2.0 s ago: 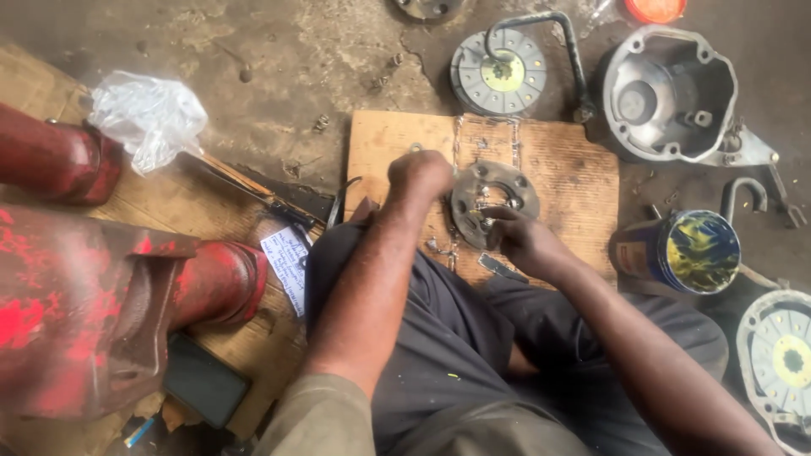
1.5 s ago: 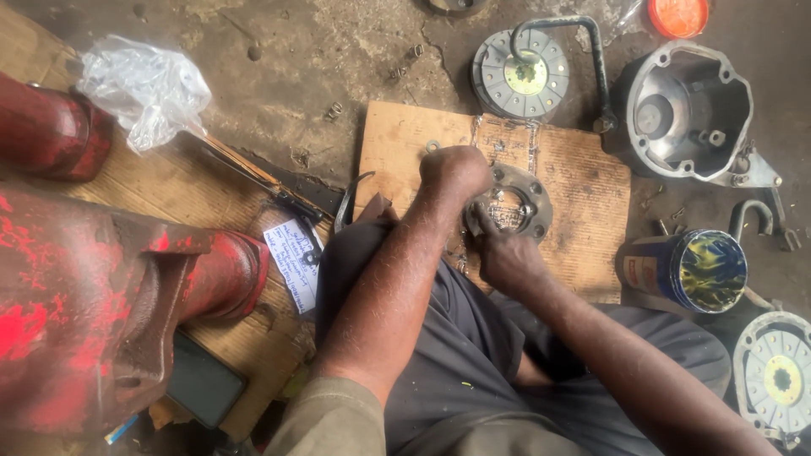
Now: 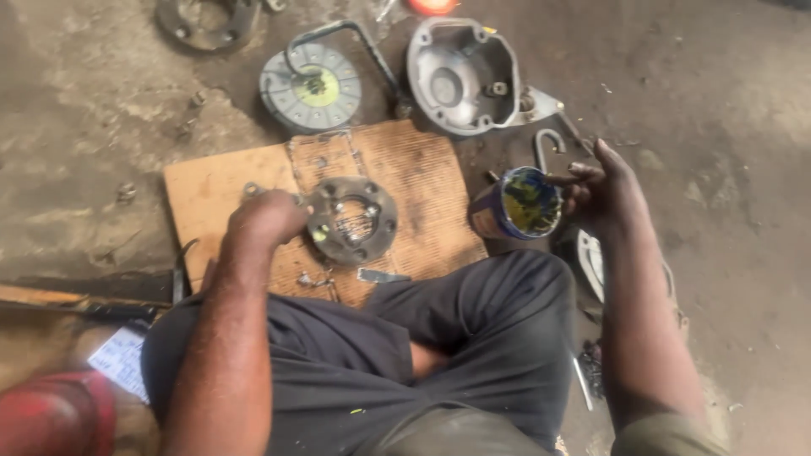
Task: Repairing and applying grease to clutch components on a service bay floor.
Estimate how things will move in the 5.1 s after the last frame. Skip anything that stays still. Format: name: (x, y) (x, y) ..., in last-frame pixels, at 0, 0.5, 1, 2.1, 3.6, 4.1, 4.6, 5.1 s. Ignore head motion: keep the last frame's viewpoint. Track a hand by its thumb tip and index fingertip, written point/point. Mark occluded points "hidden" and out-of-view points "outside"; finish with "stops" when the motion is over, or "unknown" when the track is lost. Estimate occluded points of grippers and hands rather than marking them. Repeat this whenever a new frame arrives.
left hand: (310, 209)/(288, 211) (299, 218)/(281, 220) (307, 217)/(284, 217) (305, 194)/(295, 202) (307, 195)/(302, 198) (307, 193)/(301, 197) (323, 198)/(305, 196) (310, 200)/(287, 200)
right hand: (593, 147)/(569, 169) (553, 149)/(526, 172) (541, 158)/(532, 170) (395, 276)/(386, 267) (375, 283)/(378, 279) (360, 281)/(362, 277) (548, 146)/(534, 141) (548, 231)/(538, 198)

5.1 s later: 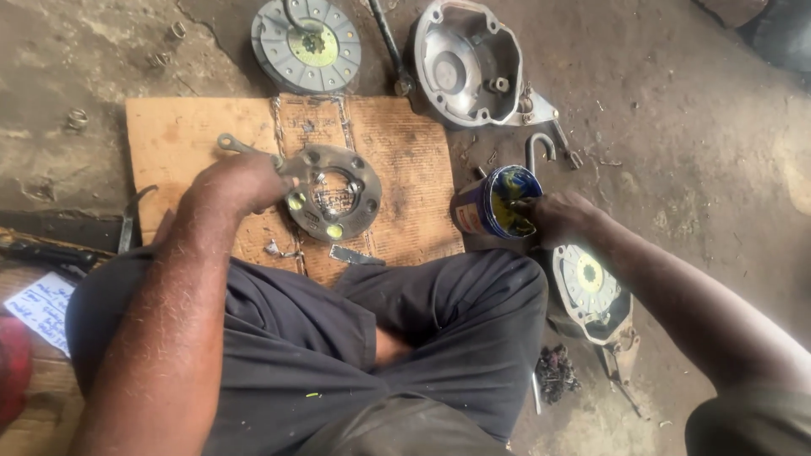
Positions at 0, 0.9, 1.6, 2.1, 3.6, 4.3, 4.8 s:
left hand: (297, 184)/(271, 180) (298, 185)/(283, 183) (293, 185)/(283, 179) (304, 191)/(283, 182) (283, 177)/(263, 177) (277, 181)/(258, 176) (283, 184)/(256, 183)
right hand: (532, 249)/(526, 215) (497, 225)/(490, 154) (318, 212)/(321, 164) (335, 163)/(333, 144) (558, 183)/(540, 158) (535, 252)/(550, 221) (522, 256)/(493, 209)

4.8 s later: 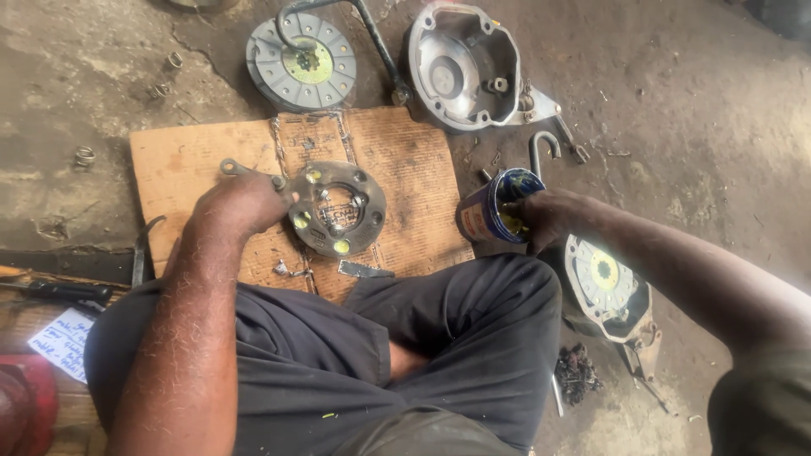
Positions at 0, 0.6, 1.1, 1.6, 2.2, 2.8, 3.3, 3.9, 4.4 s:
right hand: (533, 255)/(502, 209) (541, 255)/(511, 215) (409, 240)/(408, 232) (378, 221)/(361, 200) (363, 227)/(364, 220) (541, 172)/(520, 159) (521, 216)/(511, 213) (562, 194)/(539, 185) (397, 259)/(392, 258)

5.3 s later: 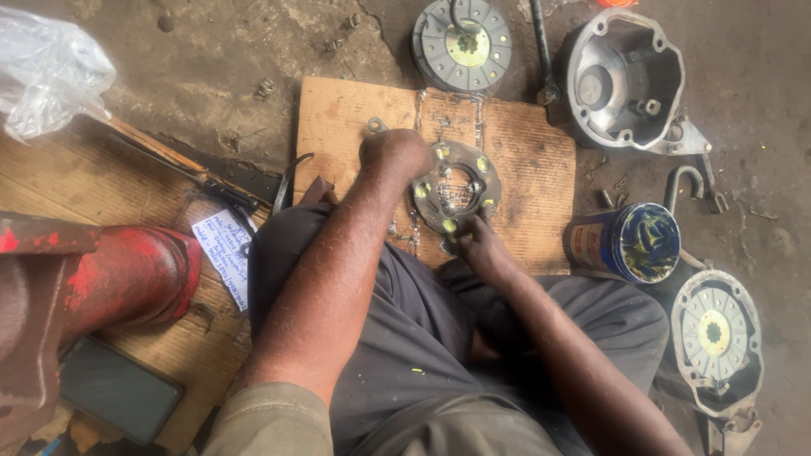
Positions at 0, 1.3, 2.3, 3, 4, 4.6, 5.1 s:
blue grease tub: (626, 243) (626, 243) (626, 243) (636, 250) (645, 249) (651, 242) (673, 255)
left hand: (423, 153)/(405, 157) (433, 154)/(421, 160) (516, 156)/(491, 158) (615, 211)/(596, 215) (610, 202)/(586, 201) (610, 195)/(585, 192) (632, 202)/(606, 205)
right hand: (460, 240)/(460, 234) (518, 266)/(522, 233) (710, 258)/(685, 255) (682, 297)/(664, 324) (665, 326)/(658, 301) (678, 252)/(687, 245) (659, 312)/(677, 271)

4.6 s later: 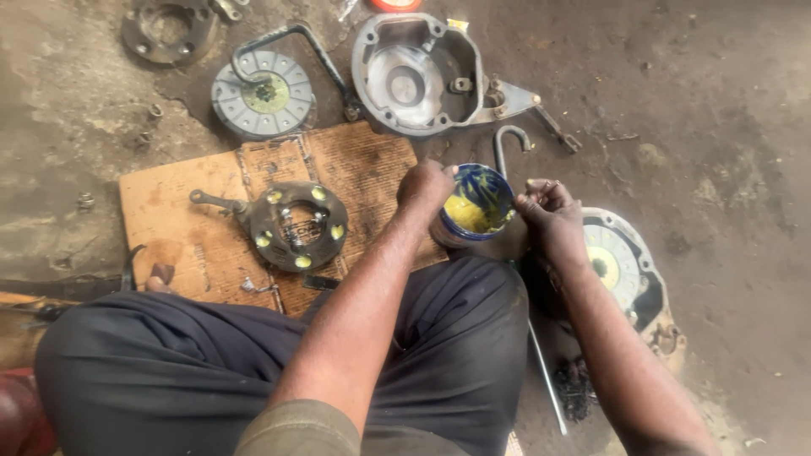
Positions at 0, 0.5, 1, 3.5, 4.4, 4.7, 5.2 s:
blue grease tub: (473, 205) (505, 207) (454, 221) stops
dark crumpled rag: (574, 389) (574, 389) (574, 389) (574, 389) (574, 389) (558, 376) (370, 340)
left hand: (456, 167)/(440, 172) (480, 165)/(466, 175) (398, 171)/(376, 193) outside (200, 389)/(242, 381) (212, 357)/(250, 366) (362, 319)/(372, 300)
right hand: (526, 198)/(533, 188) (537, 261)/(531, 217) (533, 242)/(533, 241) (129, 236)/(139, 247) (624, 382)/(607, 382) (562, 388)/(588, 376) (372, 381)/(365, 337)

